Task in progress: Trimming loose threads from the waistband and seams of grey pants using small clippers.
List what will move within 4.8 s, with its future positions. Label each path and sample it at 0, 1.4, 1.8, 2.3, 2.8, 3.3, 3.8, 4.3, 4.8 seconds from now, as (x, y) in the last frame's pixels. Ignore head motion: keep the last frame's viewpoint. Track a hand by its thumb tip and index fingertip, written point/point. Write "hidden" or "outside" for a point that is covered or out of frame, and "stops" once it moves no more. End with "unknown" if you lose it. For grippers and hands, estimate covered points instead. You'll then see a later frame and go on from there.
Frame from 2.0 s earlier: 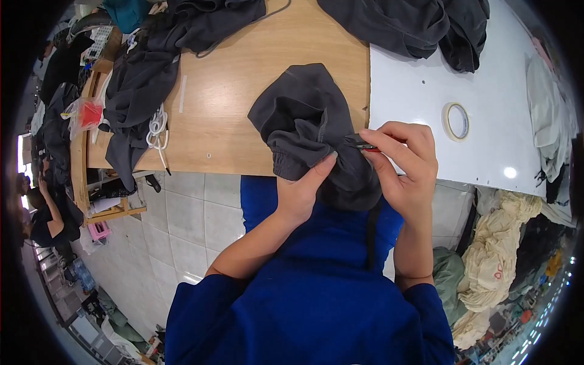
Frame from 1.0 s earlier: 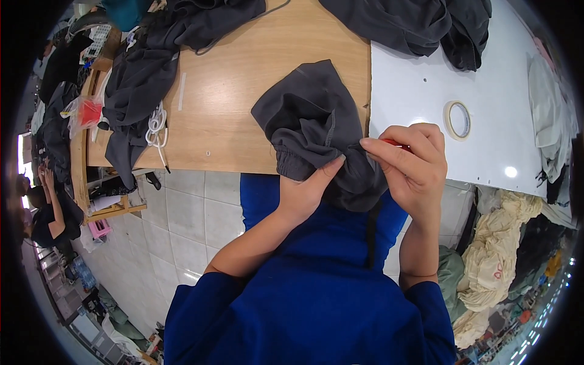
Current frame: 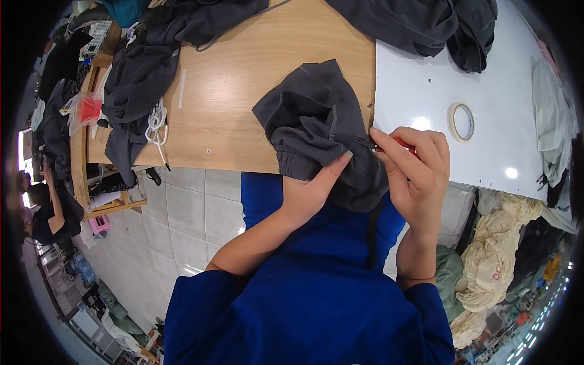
red thread clippers: (394, 146) (398, 175) (388, 156) (393, 152) (408, 143) (399, 146) (396, 147) (398, 148) (410, 143)
left hand: (347, 159)/(341, 143) (302, 134)/(311, 119) (310, 138)/(313, 107) (297, 114)/(309, 97) (367, 171)/(362, 136) (368, 160)/(353, 160) (351, 153)/(346, 150) (351, 155)/(347, 155) (209, 108)/(203, 87)
right hand: (383, 155)/(379, 134) (386, 160)/(392, 137) (361, 154)/(363, 142) (374, 151)/(389, 122) (389, 142)/(395, 118) (381, 150)/(373, 138) (381, 150)/(373, 130) (385, 149)/(375, 131) (398, 142)/(391, 123)

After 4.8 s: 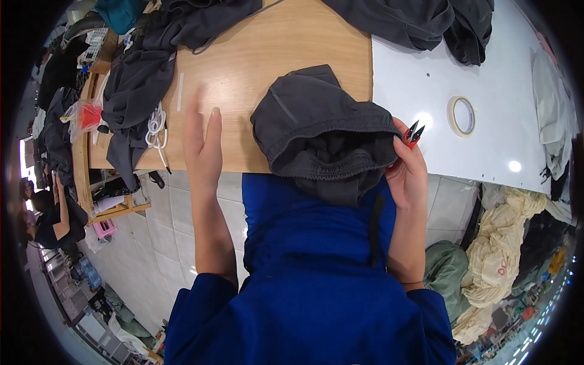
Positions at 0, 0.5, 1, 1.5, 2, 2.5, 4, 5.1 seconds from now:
dark grey shorts: (324, 132) (331, 132) (336, 125) (332, 128) (327, 127) (326, 126) (316, 126) (311, 119)
red thread clippers: (410, 140) (430, 141) (391, 171) (390, 189) (386, 184) (384, 184) (414, 165) (429, 153)
left hand: (206, 111)/(200, 91) (278, 150)/(282, 135) (325, 161)/(338, 150) (331, 177)/(344, 183) (334, 173)/(346, 180) (334, 173)/(346, 180) (360, 144)/(357, 131) (283, 77)/(279, 76)
right hand: (398, 139)/(390, 120) (440, 135)/(434, 118) (383, 180)/(387, 154) (385, 199)/(377, 176) (377, 198)/(371, 173) (379, 196)/(373, 173) (421, 161)/(413, 144) (426, 164)/(428, 147)

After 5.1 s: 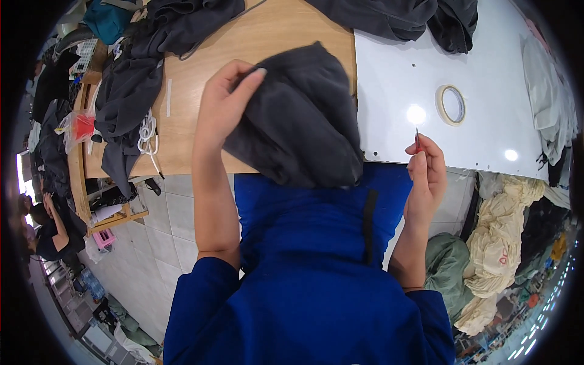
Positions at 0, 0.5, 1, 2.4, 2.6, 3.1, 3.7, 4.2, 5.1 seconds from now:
dark grey shorts: (297, 117) (274, 122) (278, 127) (260, 104) (259, 107) (250, 104) (320, 96) (337, 104) (319, 111)
red thread clippers: (417, 143) (378, 156) (352, 163) (383, 157) (331, 173) (383, 151) (376, 151) (417, 161) (349, 160)
left hand: (265, 77)/(262, 76) (309, 142)/(308, 128) (322, 158)/(324, 147) (151, 130)/(147, 119) (183, 148)/(185, 149) (158, 145)/(173, 111) (331, 180)/(339, 181) (278, 83)/(280, 80) (269, 103)/(272, 86)
right hand: (415, 155)/(416, 137) (373, 155)/(374, 140) (352, 167)/(356, 149) (361, 146)/(359, 133) (333, 170)/(323, 147) (367, 143)/(366, 139) (360, 147)/(371, 130) (401, 151)/(406, 150) (350, 164)/(350, 136)

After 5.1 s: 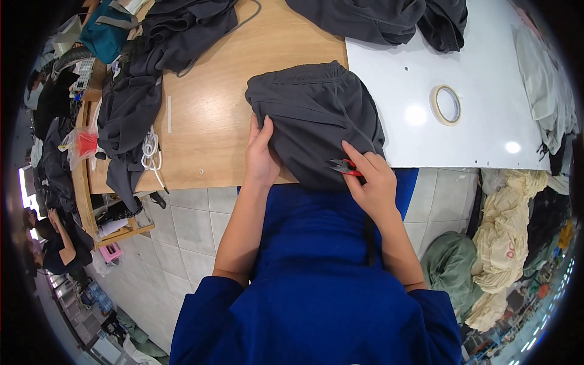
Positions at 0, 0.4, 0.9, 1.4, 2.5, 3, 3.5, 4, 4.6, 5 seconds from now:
dark grey shorts: (317, 120) (314, 121) (306, 124) (307, 123) (308, 122) (309, 123) (292, 153) (273, 148) (295, 120) (293, 120)
red thread clippers: (348, 168) (378, 179) (374, 176) (379, 148) (372, 156) (366, 158) (378, 140) (363, 151) (365, 156) (367, 150)
left hand: (267, 116)/(269, 99) (262, 121)/(245, 105) (323, 138)/(317, 129) (303, 122)/(289, 109) (346, 145)/(335, 130) (337, 155)/(329, 136) (239, 180)/(237, 193) (200, 152)/(200, 164) (223, 106)/(241, 92) (298, 196)/(297, 184)
right hand: (350, 171)/(347, 145) (366, 166)/(371, 150) (357, 175)/(363, 156) (376, 155)/(380, 137) (374, 164)/(378, 146) (366, 167)/(371, 150) (381, 149)/(374, 133) (365, 159)/(359, 144) (359, 161)/(357, 144) (367, 156)/(357, 145)

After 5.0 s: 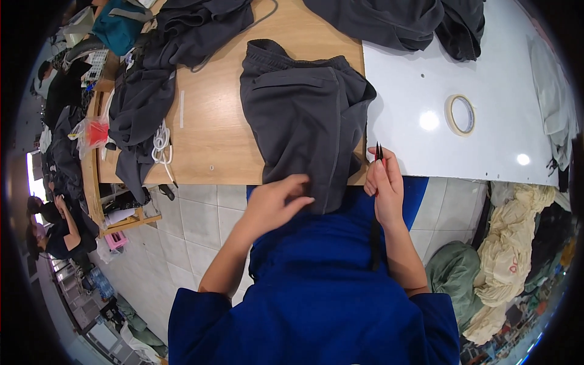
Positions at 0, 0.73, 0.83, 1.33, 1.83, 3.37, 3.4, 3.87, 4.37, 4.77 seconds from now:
dark grey shorts: (306, 120) (319, 100) (319, 102) (318, 108) (317, 111) (322, 112) (322, 112) (320, 116) (319, 120) (318, 120)
red thread clippers: (379, 155) (379, 170) (380, 170) (396, 171) (392, 169) (401, 217) (402, 209) (385, 197) stops
left hand: (307, 197)/(307, 186) (318, 110)/(332, 113) (306, 113)/(318, 111) (293, 144)/(271, 118) (298, 139)/(299, 135) (320, 151)/(333, 139) (322, 155)/(332, 140) (337, 173)/(335, 143) (343, 181)/(341, 159) (344, 184)/(342, 162)
right hand: (378, 161)/(369, 149) (362, 169)/(364, 154) (362, 163)/(363, 154) (386, 158)/(386, 163) (389, 154)/(381, 149) (372, 257)/(386, 202) (384, 251)/(395, 195) (363, 193)/(384, 177) unknown

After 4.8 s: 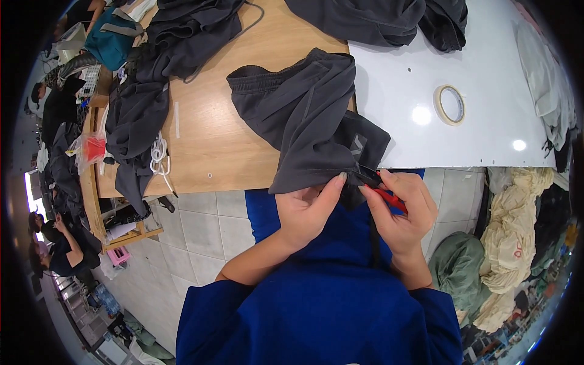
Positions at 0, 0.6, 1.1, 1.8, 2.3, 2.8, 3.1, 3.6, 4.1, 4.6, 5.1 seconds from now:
red thread clippers: (383, 192) (383, 190) (382, 192) (383, 195) (380, 195) (388, 193) (360, 224) (376, 192) (389, 157) (399, 183) (378, 190)
left hand: (340, 181)/(336, 160) (341, 181)/(335, 160) (341, 183)/(335, 159) (341, 183)/(335, 160) (341, 181)/(336, 161) (328, 174)/(332, 155) (313, 159)/(341, 156) (297, 149)/(327, 146) (337, 168)/(340, 171) (327, 154)/(327, 166) (323, 146)/(328, 157)
right hand: (366, 188)/(384, 173) (362, 187)/(381, 172) (363, 189)/(378, 177) (363, 194)/(380, 180) (361, 195)/(378, 180) (363, 199)/(388, 175) (338, 209)/(347, 193) (350, 182)/(361, 161) (374, 162)/(362, 164) (373, 174)/(375, 160) (370, 194)/(375, 177)

